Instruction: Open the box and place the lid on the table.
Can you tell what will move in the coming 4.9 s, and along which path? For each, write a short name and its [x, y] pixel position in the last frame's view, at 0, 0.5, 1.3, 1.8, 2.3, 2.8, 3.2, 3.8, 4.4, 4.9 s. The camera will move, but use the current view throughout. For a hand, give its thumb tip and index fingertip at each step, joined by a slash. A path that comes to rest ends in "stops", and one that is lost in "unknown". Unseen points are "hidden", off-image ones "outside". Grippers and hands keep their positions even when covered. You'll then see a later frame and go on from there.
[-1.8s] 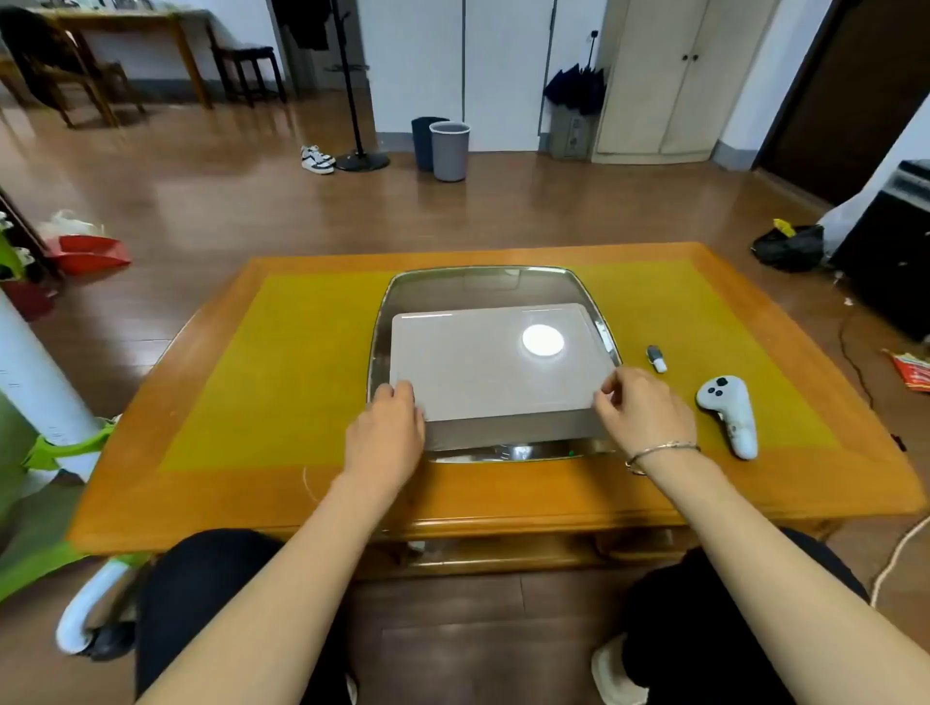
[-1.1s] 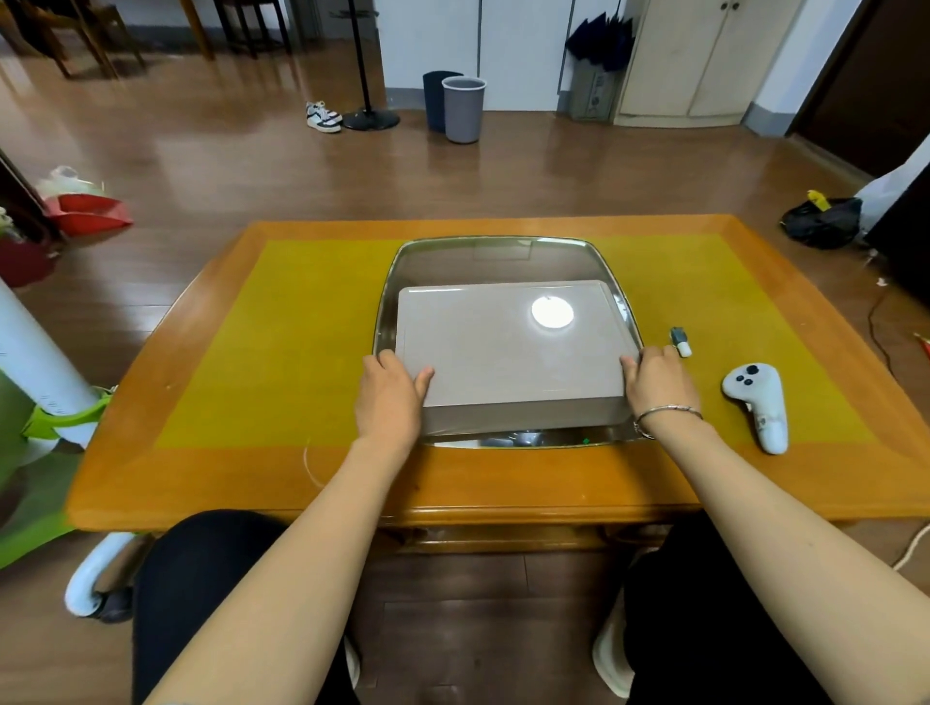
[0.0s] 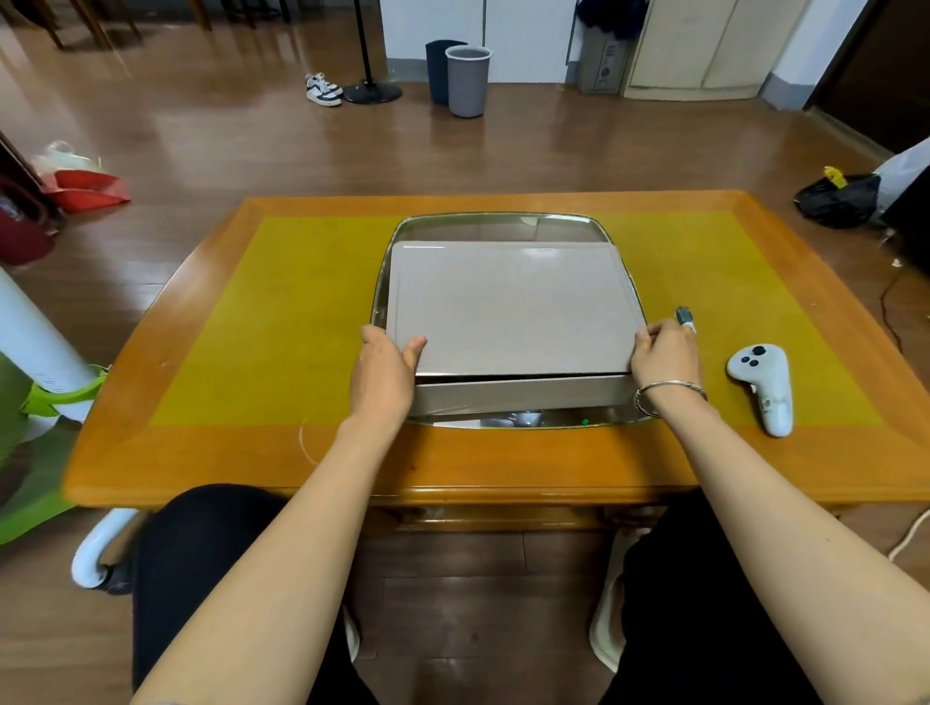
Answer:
gray rectangular box lid: [513, 308] [508, 298] [542, 176] [497, 263] [463, 280] [357, 288] [270, 298] [289, 349] [283, 339] [287, 324]
left hand: [421, 337]/[381, 338] [411, 346]/[369, 318] [422, 254]/[402, 219] [423, 194]/[419, 255] [375, 309]/[350, 273] [266, 355]/[259, 314] [163, 356]/[164, 311] [195, 387]/[203, 358] [284, 400]/[249, 377] [285, 382]/[256, 363]
right hand: [646, 329]/[649, 332] [624, 323]/[628, 329] [629, 212]/[636, 191] [582, 299]/[559, 286] [557, 320]/[561, 324] [442, 310]/[452, 314] [354, 357]/[356, 308] [347, 394]/[343, 373] [315, 409]/[333, 374] [310, 378]/[318, 341]

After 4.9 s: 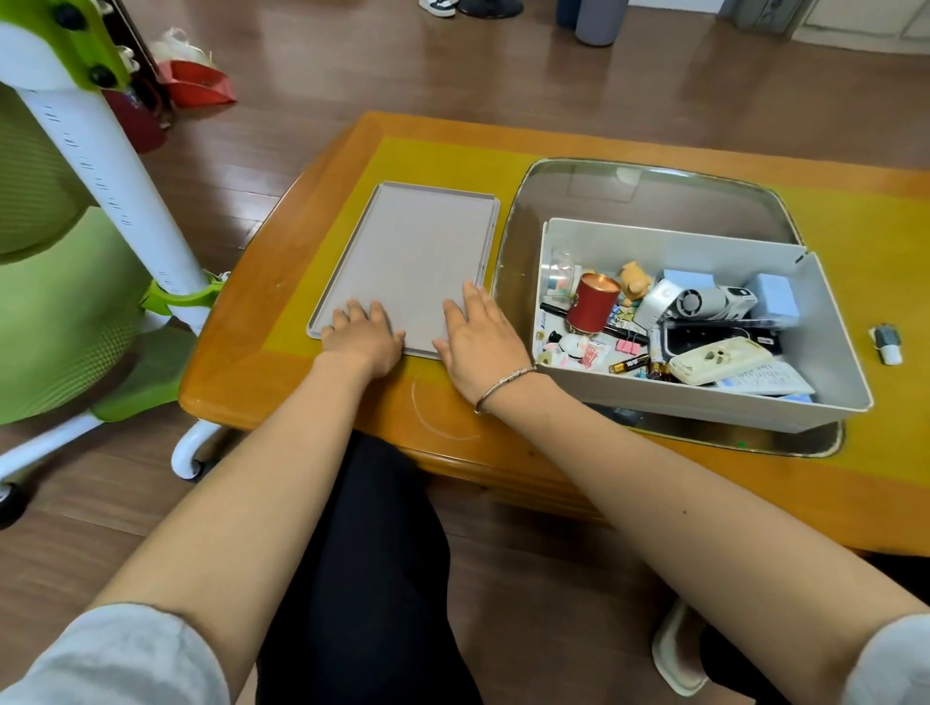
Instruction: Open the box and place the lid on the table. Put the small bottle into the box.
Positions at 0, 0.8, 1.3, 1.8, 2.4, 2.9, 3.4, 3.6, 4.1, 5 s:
gray storage box: [689, 324] [686, 324] [684, 331] [640, 362] stops
red cylinder with gold end: [591, 302] [591, 302] [591, 302] [591, 302] [582, 338] [572, 374] hidden hidden hidden [627, 317]
white charger plug: [657, 302] [657, 302] [657, 302] [657, 302] [657, 302] [657, 302] [605, 341] [603, 338] [598, 332] hidden
white mini fan: [715, 302] [715, 302] [715, 302] [715, 302] [662, 341] [651, 367] [611, 385] stops
black rectangular device: hidden hidden hidden hidden hidden hidden hidden hidden [710, 338] [742, 356]
left hand: [400, 328]/[371, 300] [544, 329]/[536, 257] [537, 321]/[534, 253] [494, 347]/[485, 274] [582, 356]/[577, 306] [610, 362]/[592, 319] [631, 358]/[626, 305] [641, 363]/[631, 329] [610, 414]/[629, 319] [677, 350]/[662, 303]
right hand: [438, 333]/[450, 291] [791, 335]/[817, 289] [819, 362]/[838, 303] [785, 376]/[783, 320] [695, 355]/[688, 313] [645, 363]/[628, 327] [690, 352]/[671, 325] [699, 347]/[693, 308] [699, 348]/[711, 307] [845, 352]/[871, 325]

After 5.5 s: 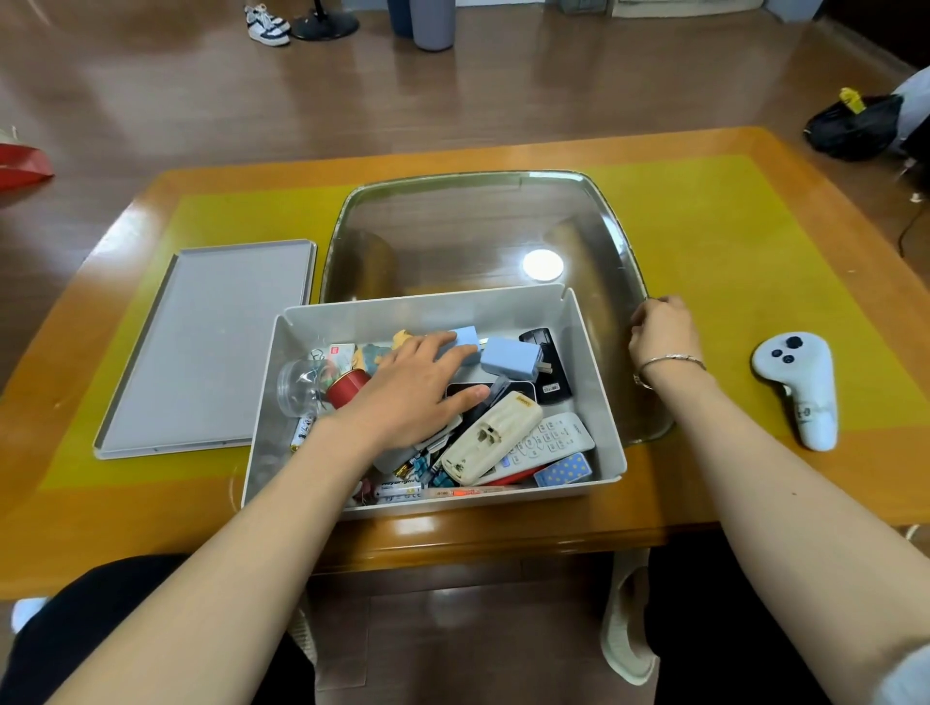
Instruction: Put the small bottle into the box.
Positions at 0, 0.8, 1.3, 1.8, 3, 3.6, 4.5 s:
small gray-green bottle with white cap: hidden [573, 294] [569, 307] [577, 310] [559, 321] [552, 342] [546, 339]
light blue charger: [510, 358] [529, 362] [474, 398] hidden [465, 399] stops
black rectangular device: [545, 365] [545, 365] [545, 365] [557, 378] hidden [349, 440] [349, 440]
left hand: [484, 385]/[476, 340] [531, 383]/[538, 333] [450, 383]/[494, 376] [546, 360]/[553, 345] [444, 334]/[443, 325] [523, 380]/[488, 382] [550, 352]/[540, 342]
right hand: [649, 326]/[639, 318] [579, 301]/[578, 290] [574, 312]/[568, 298] [591, 311]/[571, 299] [563, 307]/[558, 302] [561, 328]/[551, 325] [547, 327]/[545, 320]

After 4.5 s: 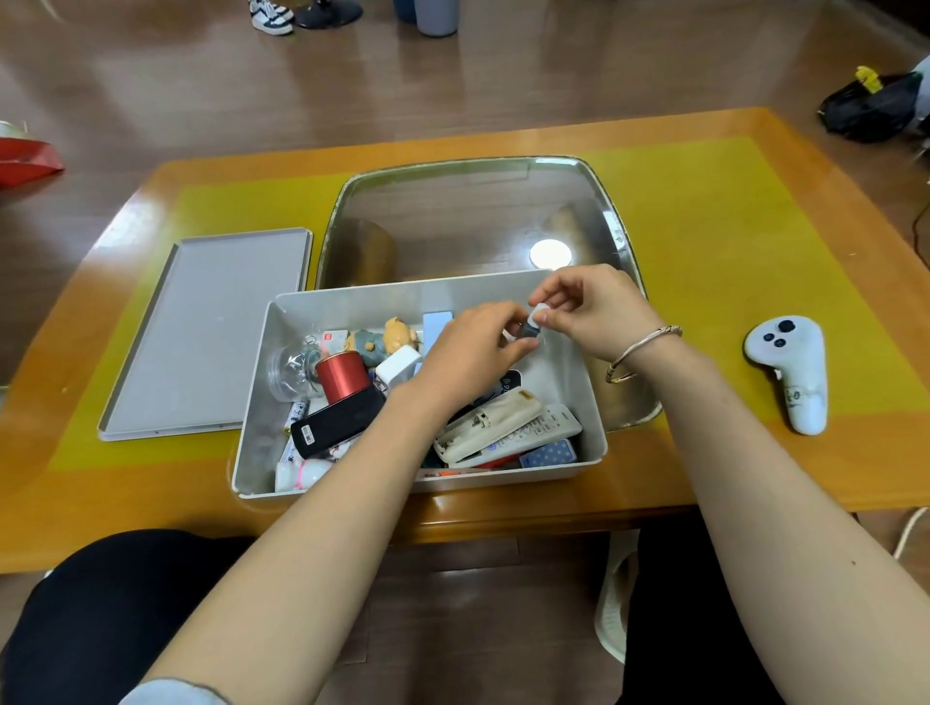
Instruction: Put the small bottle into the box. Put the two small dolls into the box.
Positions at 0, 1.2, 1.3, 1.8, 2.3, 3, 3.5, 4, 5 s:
small gray-green bottle with white cap: [532, 323] [519, 340] [524, 329] [542, 331] [541, 332] [521, 341] [505, 347] stops
white charger plug: [398, 366] [398, 366] [398, 366] [398, 366] [398, 366] hidden hidden [324, 321] [313, 390]
light blue charger: [442, 379] [442, 379] [442, 379] [442, 379] [442, 379] [442, 379] [423, 380] [410, 352] [303, 483]
left hand: [536, 336]/[528, 326] [513, 361]/[510, 349] [522, 361]/[519, 343] [546, 374]/[543, 342] [557, 378]/[546, 338] [428, 365]/[438, 330] [407, 381]/[434, 351] [317, 318]/[341, 294] [332, 384]/[340, 382]
right hand: [533, 311]/[531, 304] [558, 331]/[562, 326] [558, 330]/[562, 326] [556, 330]/[561, 322] [557, 330]/[562, 322] [497, 346]/[486, 330] [452, 395]/[456, 362] [450, 358]/[459, 334] [410, 430]/[404, 385]

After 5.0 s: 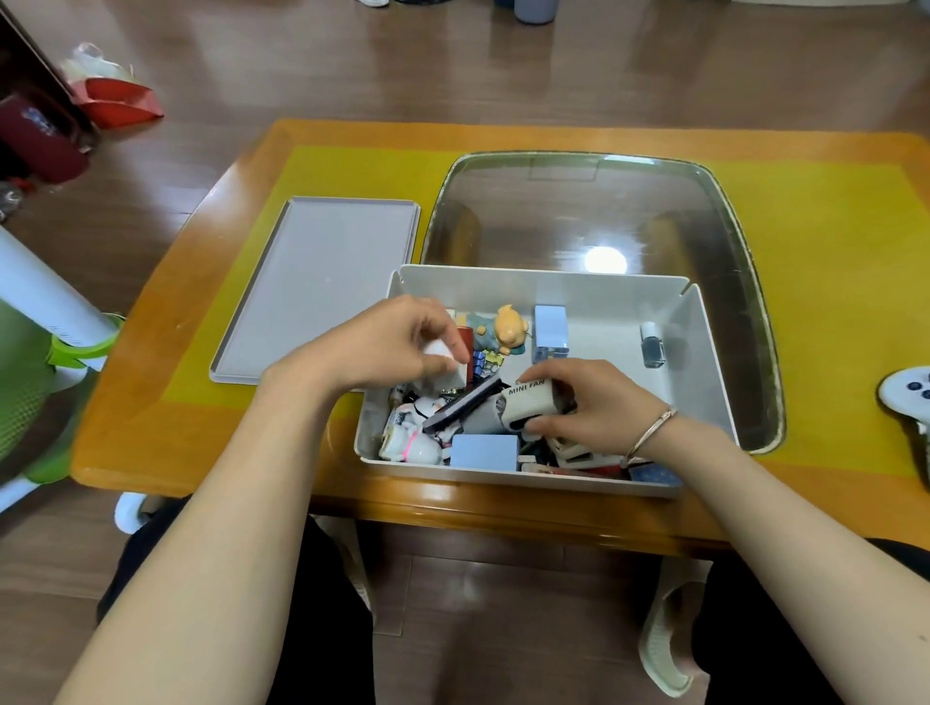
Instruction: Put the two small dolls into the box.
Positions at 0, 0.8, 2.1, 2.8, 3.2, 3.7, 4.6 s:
white rabbit doll with black hat: hidden hidden [445, 410] [445, 410] [445, 410] [441, 387] [435, 345]
red cylinder with gold end: [464, 349] [465, 351] [464, 295] [468, 373] stops
white charger plug: [443, 366] hidden [419, 403] stops
light blue charger: [551, 329] [551, 329] [549, 347] stops
left hand: [460, 363]/[469, 362] [476, 392]/[474, 319] [487, 311]/[468, 273] [490, 342]/[482, 324] [450, 317]/[454, 301] [406, 320]/[417, 303] [444, 331]/[441, 338]
right hand: [523, 422]/[518, 375] [553, 410]/[545, 392] [572, 362]/[547, 348] [560, 372]/[542, 357] [449, 437]/[438, 427] [442, 412]/[433, 398] [437, 386]/[453, 339]

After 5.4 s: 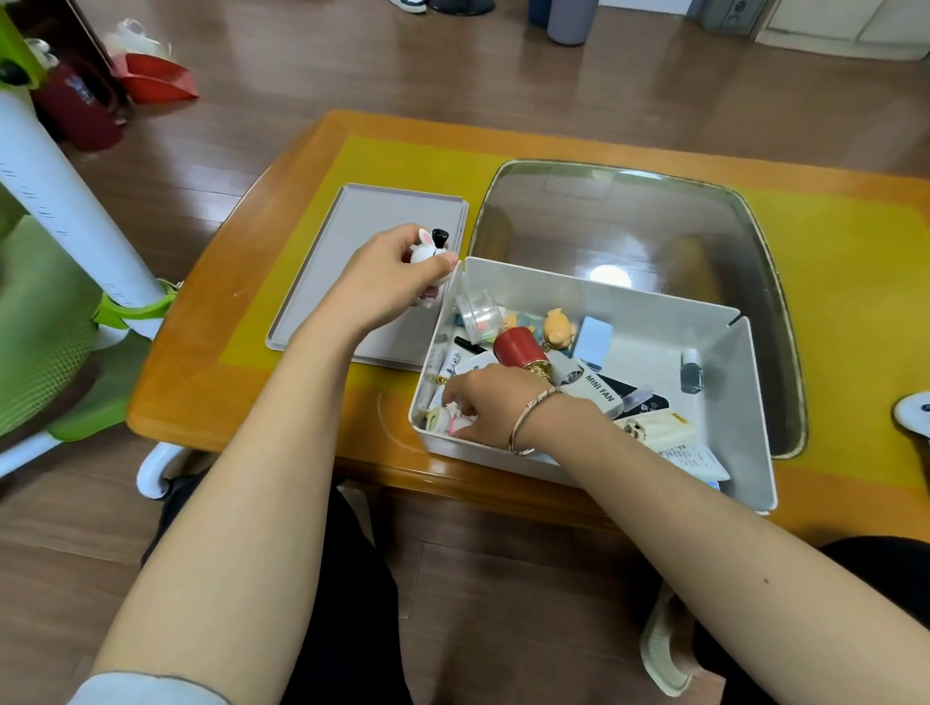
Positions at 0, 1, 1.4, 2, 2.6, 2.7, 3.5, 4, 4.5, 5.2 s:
white rabbit doll with black hat: [427, 251] [534, 252] [576, 289] [557, 301] [658, 315] [660, 318] [646, 314] [636, 318] [629, 322] [613, 310]
white rabbit doll with pink scarf: [455, 420] [682, 332] [712, 326] [696, 332] [697, 322] [698, 323] [705, 334] [705, 340] [667, 354] [664, 349]
left hand: [455, 253]/[438, 258] [554, 266]/[541, 249] [595, 300]/[572, 287] [571, 309]/[541, 285] [688, 343]/[665, 302] [690, 344]/[673, 306] [688, 340]/[682, 332] [672, 334]/[628, 328] [657, 333]/[657, 334] [644, 318]/[631, 301]
right hand: [447, 423]/[440, 395] [667, 350]/[681, 325] [697, 346]/[714, 316] [685, 354]/[692, 323] [686, 334]/[692, 317] [685, 329]/[691, 319] [720, 319]/[717, 299] [706, 310]/[711, 308] [671, 329]/[661, 327] [679, 323]/[676, 321]

